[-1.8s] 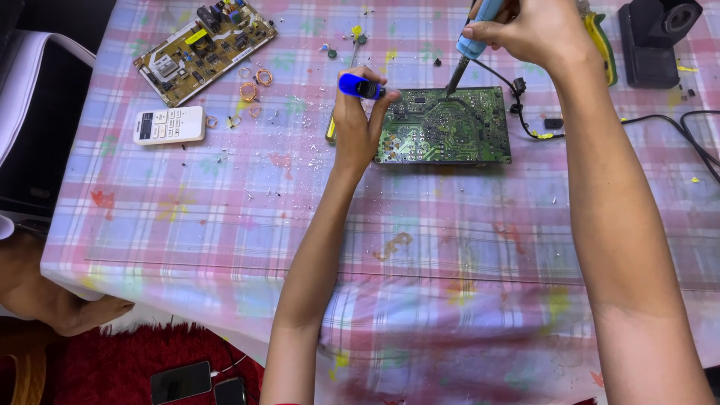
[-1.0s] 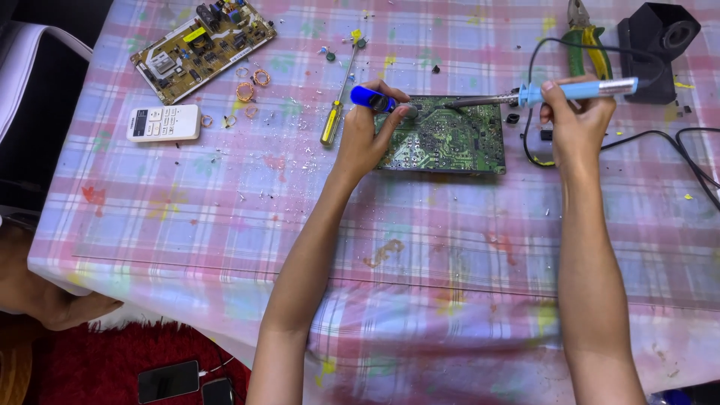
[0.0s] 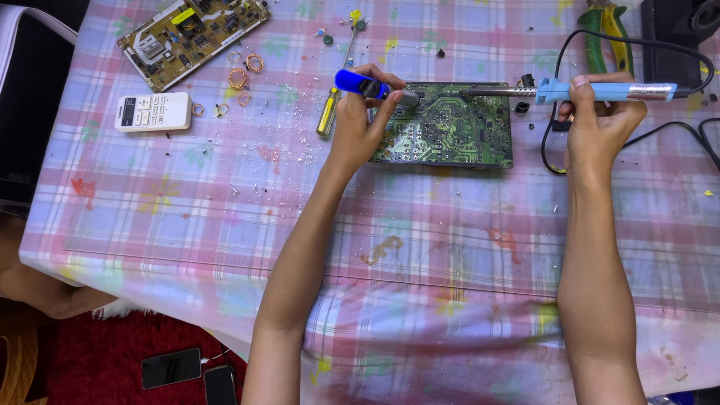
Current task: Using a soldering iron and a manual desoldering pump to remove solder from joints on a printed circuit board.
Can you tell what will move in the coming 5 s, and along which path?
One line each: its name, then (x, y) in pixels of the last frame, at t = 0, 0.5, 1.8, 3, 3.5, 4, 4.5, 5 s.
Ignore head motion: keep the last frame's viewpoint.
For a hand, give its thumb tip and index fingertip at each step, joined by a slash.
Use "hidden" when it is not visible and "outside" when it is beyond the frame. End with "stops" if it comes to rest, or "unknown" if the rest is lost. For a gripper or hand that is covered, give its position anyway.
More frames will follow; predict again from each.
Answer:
light blue soldering iron: (565, 91) (552, 39) (569, 90) (551, 97) stops
right hand: (580, 76)/(584, 86) (555, 18)/(564, 33) (579, 77)/(587, 88) (558, 81)/(566, 91) (556, 79)/(563, 91) (558, 78)/(565, 88) (555, 81)/(562, 90) (561, 78)/(566, 88)

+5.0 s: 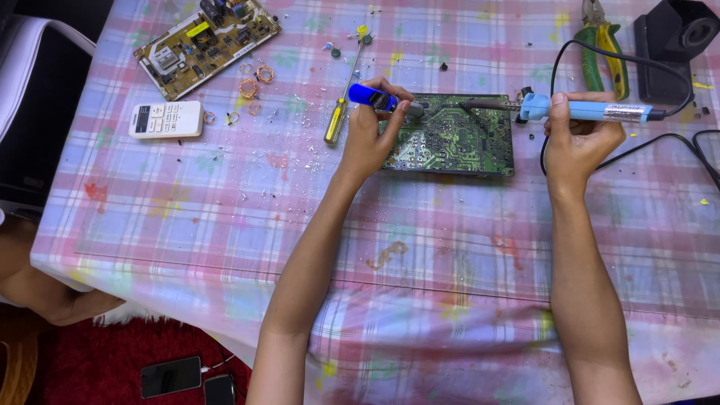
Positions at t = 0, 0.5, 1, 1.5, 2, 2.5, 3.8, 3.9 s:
light blue soldering iron: (551, 109) (570, 107) (575, 105) (573, 107) (570, 104) (529, 48) (578, 99) (575, 101)
left hand: (404, 103)/(396, 95) (408, 106)/(398, 95) (408, 106)/(397, 95) (410, 108)/(400, 99) (412, 108)/(402, 97) (415, 113)/(406, 101) stops
right hand: (560, 91)/(565, 100) (584, 88)/(586, 100) (591, 88)/(593, 100) (590, 88)/(592, 99) (578, 85)/(586, 97) (522, 36)/(525, 46) (592, 81)/(595, 93) (589, 85)/(592, 93)

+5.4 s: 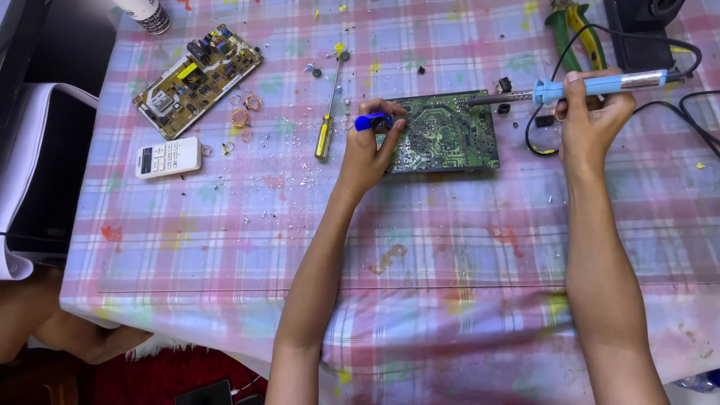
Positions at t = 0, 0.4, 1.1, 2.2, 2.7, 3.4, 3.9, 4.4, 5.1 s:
light blue soldering iron: (562, 89) (550, 87) (524, 50) (563, 92) (545, 85) (528, 65) (566, 89) (557, 94) (546, 107)
right hand: (572, 73)/(576, 81) (558, 70)/(561, 76) (517, 36)/(526, 36) (573, 72)/(579, 83) (549, 70)/(554, 75) (521, 53)/(528, 59) (567, 72)/(573, 79) (566, 77)/(569, 85) (553, 89)/(560, 98)

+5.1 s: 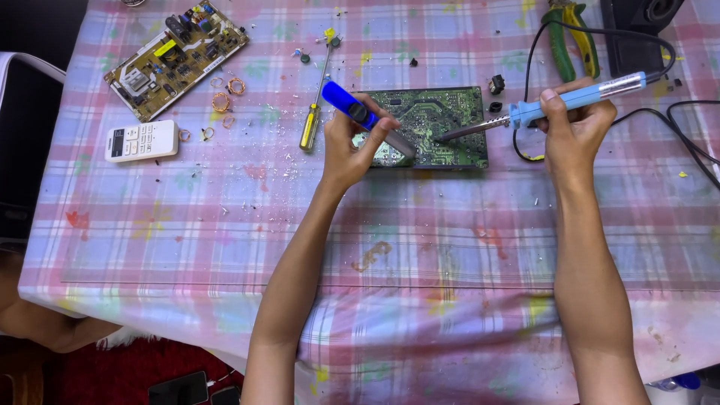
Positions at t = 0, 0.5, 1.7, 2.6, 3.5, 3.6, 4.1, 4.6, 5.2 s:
light blue soldering iron: (538, 109) (538, 111) (476, 73) (483, 84) (465, 90) (457, 94) (466, 80) (469, 91) (459, 85)
blue and silver desoldering pump: (366, 118) (375, 129) (318, 108) stops
left hand: (390, 119)/(381, 109) (399, 133)/(389, 128) (334, 99)/(328, 98) (338, 100)/(329, 98) stops
right hand: (546, 91)/(552, 100) (546, 92)/(551, 103) (458, 65)/(488, 54) (478, 63)/(496, 58) (458, 77)/(470, 73) (448, 83)/(457, 74) (460, 64)/(466, 63) (459, 76)/(471, 75) (447, 64)/(461, 66)

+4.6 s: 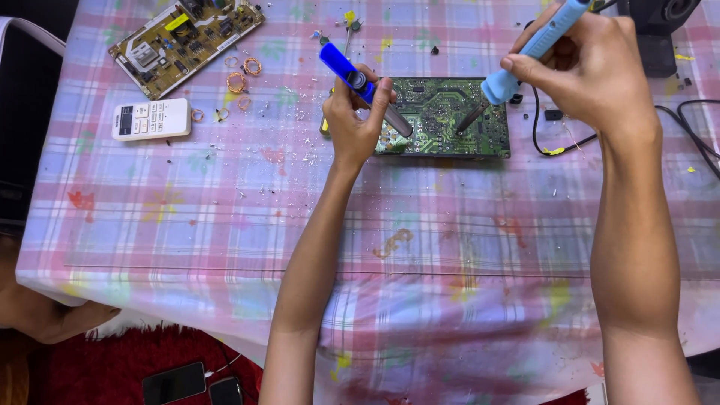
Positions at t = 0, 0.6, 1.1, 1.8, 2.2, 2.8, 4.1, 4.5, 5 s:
light blue soldering iron: (512, 74) (500, 69) (512, 68) (509, 72) (510, 67) (568, 87) (578, 106) (577, 106) (546, 83)
blue and silver desoldering pump: (363, 88) (359, 86) (365, 88) (368, 87) (368, 87) (385, 91) (399, 97) stops
left hand: (385, 82)/(375, 78) (381, 81)/(370, 78) (388, 83)/(377, 78) (392, 82)/(379, 78) (391, 82)/(379, 77) (411, 91)/(396, 83) (425, 100)/(411, 90) stops
right hand: (503, 59)/(516, 58) (489, 47)/(504, 49) (505, 46)/(518, 48) (504, 51)/(509, 52) (502, 44)/(516, 47) (581, 62)/(581, 69) (608, 83)/(608, 96) (607, 84)/(610, 95) (548, 63)/(558, 68)

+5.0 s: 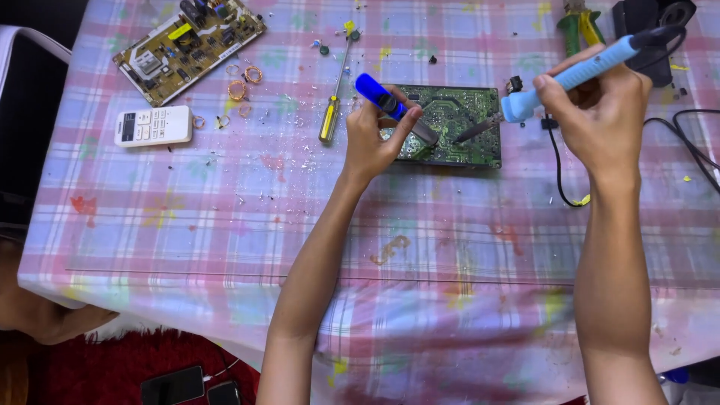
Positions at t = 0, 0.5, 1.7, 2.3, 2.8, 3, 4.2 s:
light blue soldering iron: (540, 94) (519, 95) (562, 99) (584, 102) (565, 121) (563, 123) (543, 111)
blue and silver desoldering pump: (394, 108) (378, 101) (348, 91) (351, 85) (363, 89) (363, 88) (366, 97)
left hand: (418, 112)/(405, 100) (401, 101)/(391, 96) (370, 83)/(357, 76) (374, 86)/(364, 79) (383, 92)/(374, 82) (384, 92)/(374, 84) (389, 93)/(376, 83)
right hand: (542, 75)/(552, 80) (511, 83)/(520, 85) (577, 76)/(580, 87) (618, 74)/(617, 90) (589, 92)/(587, 105) (590, 96)/(590, 103) (572, 91)/(569, 100)

